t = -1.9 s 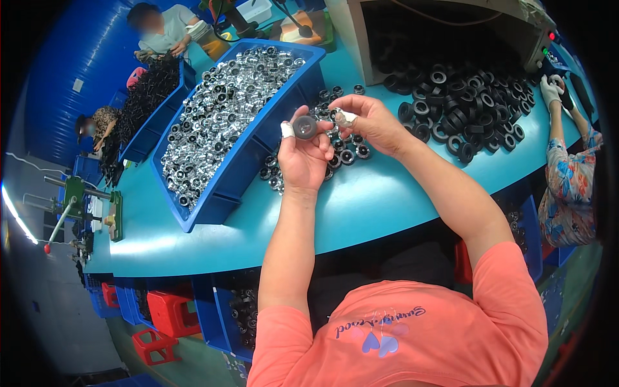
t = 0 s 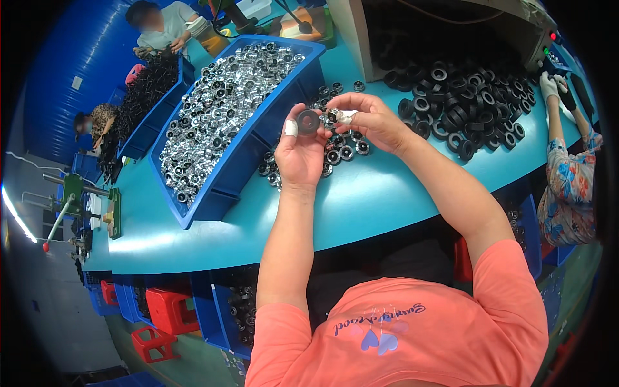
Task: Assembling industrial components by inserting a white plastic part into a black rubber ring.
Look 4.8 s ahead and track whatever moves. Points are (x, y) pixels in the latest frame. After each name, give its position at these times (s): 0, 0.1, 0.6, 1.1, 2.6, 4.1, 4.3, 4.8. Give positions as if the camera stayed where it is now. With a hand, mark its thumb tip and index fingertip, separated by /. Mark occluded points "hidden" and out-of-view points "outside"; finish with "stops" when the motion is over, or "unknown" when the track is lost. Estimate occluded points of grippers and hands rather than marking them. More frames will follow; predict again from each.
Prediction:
black rubber ring: (308, 122) (307, 122) (309, 120) (309, 120) (314, 121) (320, 126) (316, 126) (321, 122)
left hand: (290, 124)/(300, 106) (291, 124)/(300, 106) (290, 123)/(299, 105) (290, 122)/(301, 105) (316, 119)/(312, 104) (322, 125)/(321, 111) (317, 124)/(318, 110) (337, 132)/(320, 102)
right hand: (342, 116)/(328, 108) (345, 118)/(328, 107) (343, 122)/(328, 106) (340, 123)/(327, 108) (338, 125)/(326, 104) (332, 132)/(322, 116) (330, 136)/(319, 118) (336, 129)/(323, 115)

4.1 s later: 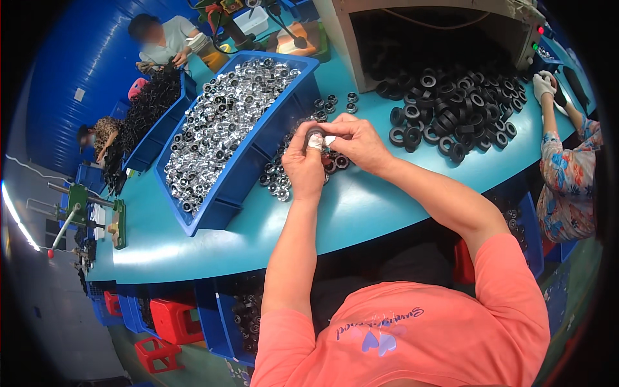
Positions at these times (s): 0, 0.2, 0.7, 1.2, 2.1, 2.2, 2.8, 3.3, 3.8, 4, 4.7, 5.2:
black rubber ring: (315, 137) (311, 138) (316, 134) (322, 136) (323, 136) (323, 138) (303, 184) hidden hidden hidden hidden hidden
chrome plastic hub insert: hidden hidden (317, 133) (320, 134) (325, 135) (324, 138) (303, 184) hidden hidden hidden hidden hidden
left hand: (317, 136)/(316, 123) (313, 136)/(313, 122) (332, 143)/(315, 115) (330, 144)/(318, 120) (337, 145)/(322, 122) (332, 146)/(321, 126) (294, 185)/(294, 169) (253, 317)/(248, 312) (359, 221)/(362, 213) (403, 201)/(407, 196) stops
right hand: (327, 142)/(317, 128) (325, 146)/(315, 130) (331, 140)/(318, 127) (327, 139)/(319, 127) (330, 140)/(315, 120) (330, 142)/(314, 120) (315, 175)/(292, 160) (313, 179)/(293, 171) (383, 93)/(376, 82) (396, 75)/(398, 63) (395, 36)/(407, 28) (369, 25)/(376, 9)

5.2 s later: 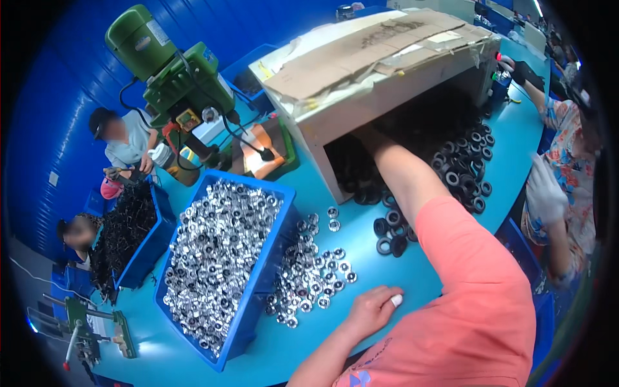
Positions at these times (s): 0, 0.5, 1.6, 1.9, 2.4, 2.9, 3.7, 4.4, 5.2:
black rubber ring: hidden hidden (321, 305) (317, 307) (313, 305) (310, 297) (305, 302) (307, 303) (312, 304)
chrome plastic hub insert: hidden hidden hidden hidden (320, 255) (319, 276) (323, 287) (319, 300) (323, 289)
left hand: (400, 299)/(402, 294) (393, 293)/(397, 285) (336, 311)/(316, 291) (319, 318)/(309, 292) (300, 314)/(306, 286) (296, 304)/(304, 281) (292, 310)/(296, 286) (293, 311)/(297, 287) (329, 306)/(305, 295)
right hand: (332, 113)/(336, 93) (353, 163)/(348, 137) (335, 226)/(322, 215) (343, 214)/(329, 211) (326, 262)/(314, 250) (325, 279)/(311, 270) (325, 289)/(313, 279) (325, 305)/(314, 292) (326, 293)/(315, 280)

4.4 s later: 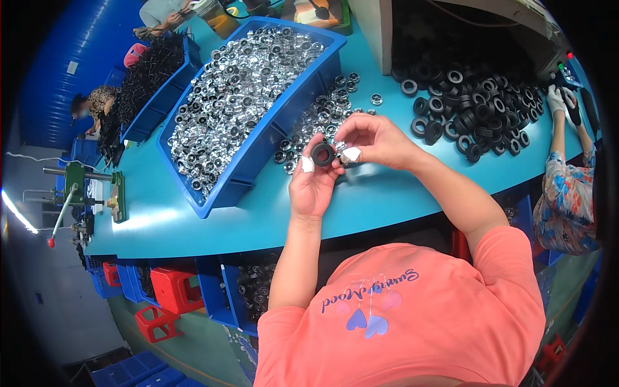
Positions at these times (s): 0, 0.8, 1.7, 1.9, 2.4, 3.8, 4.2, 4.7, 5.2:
chrome plastic hub insert: (340, 149) (346, 144) (344, 147) (344, 148) (342, 147) (346, 134) (345, 135) (341, 147) (342, 146)
left hand: (306, 158)/(317, 135) (346, 166)/(324, 145) (342, 167)/(324, 142) stops
right hand: (345, 156)/(337, 139) (348, 147)/(341, 131) (346, 155)/(339, 139) (346, 155)/(340, 140) (346, 157)/(339, 142) (349, 144)/(341, 129) (348, 145)/(341, 130) (347, 157)/(339, 140) (346, 155)/(338, 139)

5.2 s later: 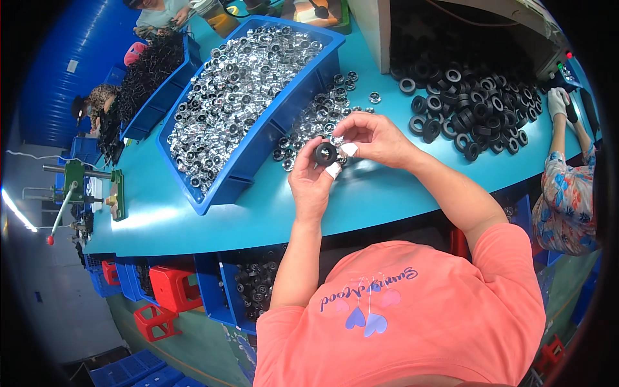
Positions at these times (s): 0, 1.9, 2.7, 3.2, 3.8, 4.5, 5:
black rubber ring: (325, 154) (334, 163) (332, 161) (326, 154) stops
chrome plastic hub insert: (339, 143) hidden hidden (334, 151) (334, 149) (334, 151) (332, 154)
left hand: (340, 166)/(319, 139) (348, 170)/(333, 147) (346, 169)/(332, 147) (340, 164)/(324, 135) (337, 166)/(326, 135) (338, 174)/(325, 135) (336, 160)/(329, 139)
right hand: (344, 152)/(336, 136) (348, 163)/(327, 160) (346, 161)/(326, 157) (342, 159)/(331, 144) (342, 157)/(334, 143) (345, 154)/(334, 145) (344, 162)/(331, 153)

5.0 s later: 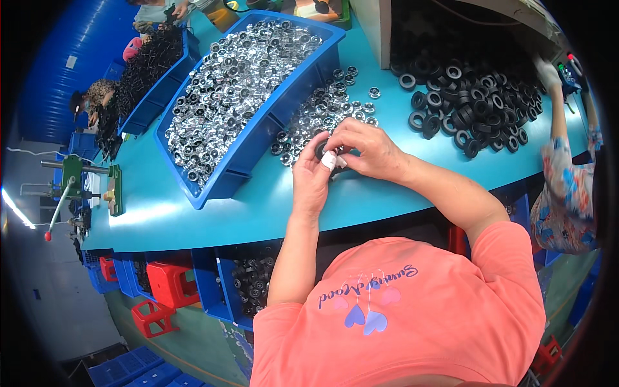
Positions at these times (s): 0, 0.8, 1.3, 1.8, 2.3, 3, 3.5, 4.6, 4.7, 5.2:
black rubber ring: (324, 151) (326, 150) (328, 153) (332, 153) (337, 155) (318, 148) (321, 148) (323, 154) (319, 158) (318, 153)
chrome plastic hub insert: (330, 148) (327, 153) (330, 155) hidden hidden (336, 127) (326, 147) (324, 157) (323, 157) (317, 156)
left hand: (335, 155)/(327, 133) (327, 155)/(326, 130) (333, 152)/(331, 134) (336, 155)/(334, 134) (323, 146)/(323, 135) (306, 151)/(311, 133) (312, 151)/(315, 133) (324, 154)/(319, 139) (319, 153)/(313, 139) (317, 153)/(313, 136)
right hand: (342, 157)/(329, 147) (338, 155)/(332, 142) (339, 153)/(334, 146) (337, 153)/(336, 147) (336, 168)/(327, 147) (341, 141)/(329, 123) (343, 155)/(323, 139) (334, 161)/(321, 143) (331, 166)/(319, 148) (331, 161)/(319, 145)

